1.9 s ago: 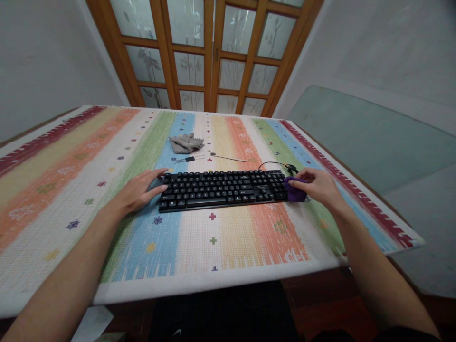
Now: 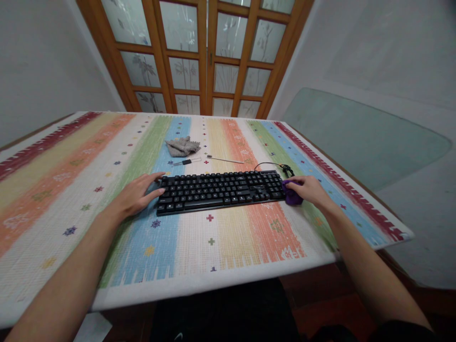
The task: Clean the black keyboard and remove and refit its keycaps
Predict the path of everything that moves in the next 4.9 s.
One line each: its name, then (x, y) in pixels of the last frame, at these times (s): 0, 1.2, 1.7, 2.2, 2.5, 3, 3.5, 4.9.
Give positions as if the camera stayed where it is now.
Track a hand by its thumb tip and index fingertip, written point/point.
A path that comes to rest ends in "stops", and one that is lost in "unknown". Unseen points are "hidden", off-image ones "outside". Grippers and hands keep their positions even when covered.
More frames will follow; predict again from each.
purple cleaning cloth: (292, 193) (231, 177) (194, 191) (161, 204) (161, 196) (169, 203) (174, 199) (197, 202)
right hand: (288, 184)/(283, 185) (229, 178)/(228, 171) (158, 204)/(157, 209) (159, 216)/(162, 220) (166, 201)/(164, 205) (168, 215)/(171, 219) (179, 203)/(179, 209) (201, 217)/(192, 215)

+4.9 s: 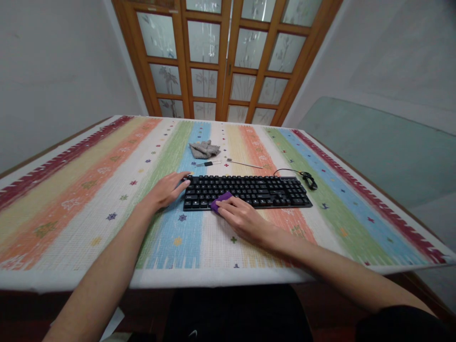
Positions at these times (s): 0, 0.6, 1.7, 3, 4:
purple cleaning cloth: (221, 200) (237, 201) (248, 203) (258, 206) (268, 195)
right hand: (225, 214)/(216, 213) (239, 216)/(232, 209) (255, 215)/(244, 211) (264, 211)/(258, 213) (275, 202)/(267, 199)

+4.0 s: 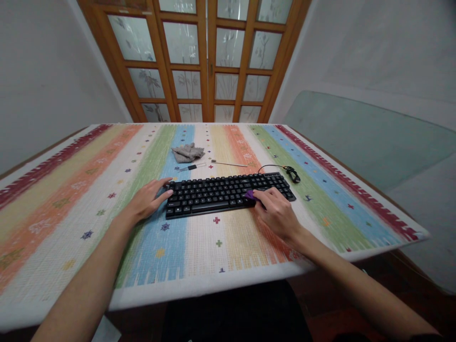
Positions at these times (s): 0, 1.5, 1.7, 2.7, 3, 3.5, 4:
purple cleaning cloth: (250, 194) (268, 196) (265, 196) (274, 204) (282, 193) (284, 198) (286, 194)
right hand: (258, 201)/(250, 198) (275, 202)/(266, 199) (272, 201)/(264, 198) (280, 208)/(272, 206) (289, 199)/(280, 194) (286, 207)/(277, 202) (292, 200)/(284, 197)

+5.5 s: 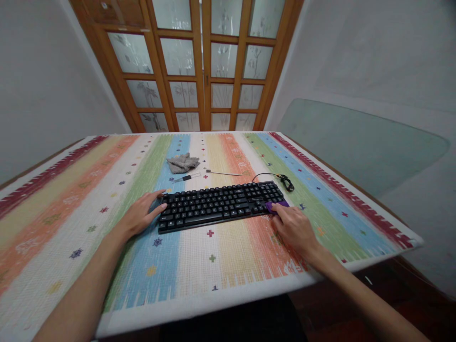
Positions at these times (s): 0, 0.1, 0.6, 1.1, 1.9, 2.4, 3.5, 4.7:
purple cleaning cloth: (276, 205) (277, 206) (283, 210) (253, 178) (223, 163) hidden (224, 164) (224, 164)
wire keycap puller with black handle: (187, 178) (187, 178) (187, 178) (187, 178) (187, 178) (187, 178) (172, 175) (162, 182)
left hand: (166, 204)/(166, 193) (165, 204)/(166, 193) (165, 204)/(166, 193) (166, 206)/(166, 193) (166, 205)/(167, 193) (166, 206)/(167, 193) (158, 196)/(164, 190) (161, 195)/(165, 193)
right hand: (277, 213)/(271, 214) (277, 213)/(271, 213) (284, 208)/(276, 206) (255, 175)/(249, 174) (225, 161)/(224, 158) (213, 160)/(210, 161) (175, 175)/(174, 171) (166, 182)/(164, 182)

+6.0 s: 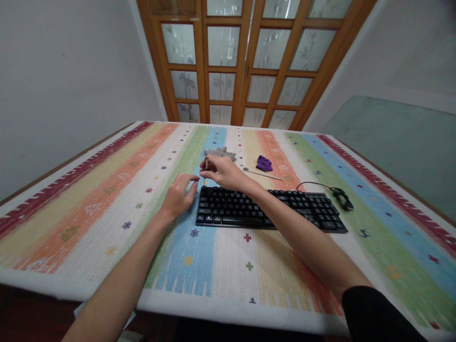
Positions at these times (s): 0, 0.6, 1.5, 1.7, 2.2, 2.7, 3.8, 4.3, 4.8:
wire keycap puller with black handle: (206, 165) (210, 167) (208, 168) (207, 168) (207, 169) (205, 171) (205, 169) (214, 160) (207, 160)
black keycap: hidden hidden hidden hidden hidden hidden (202, 187) (210, 179) (200, 180)
left hand: (196, 184)/(200, 182) (199, 191)/(206, 180) (199, 190)/(204, 179) (200, 191)/(203, 178) (199, 193)/(204, 178) (197, 196)/(204, 176) (207, 228)/(206, 175) (208, 210)/(205, 174) (201, 183)/(199, 171)
right hand: (201, 174)/(201, 171) (204, 176)/(206, 175) (202, 177)/(206, 177) (200, 178)/(203, 178) (201, 178)/(203, 177) (200, 180)/(202, 179) (200, 174)/(202, 173) (208, 163)/(212, 162) (199, 165)/(204, 161)

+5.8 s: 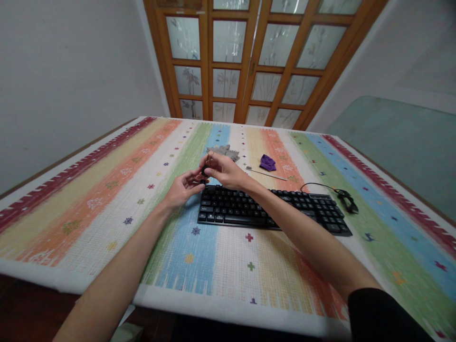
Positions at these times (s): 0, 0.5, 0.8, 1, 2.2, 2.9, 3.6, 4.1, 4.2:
wire keycap puller with black handle: (207, 163) (202, 169) (205, 167) (207, 167) (219, 167) (233, 157) (223, 168) (220, 173) (220, 173)
black keycap: (202, 180) (198, 178) (201, 179) (202, 178) (196, 177) (193, 176) (203, 176) stops
left hand: (206, 187)/(205, 171) (207, 183)/(204, 179) (202, 183)/(203, 180) (202, 182)/(203, 180) (196, 177)/(199, 176) (204, 180)/(195, 178) (208, 180)/(206, 178) (204, 181)/(205, 176) (203, 181)/(205, 177)
right hand: (203, 172)/(203, 169) (198, 177)/(195, 179) (203, 173)/(199, 176) (203, 171)/(202, 172) (223, 164)/(218, 164) (229, 158)/(228, 158) (220, 171)/(217, 170) (218, 173)/(216, 173) (218, 173)/(216, 174)

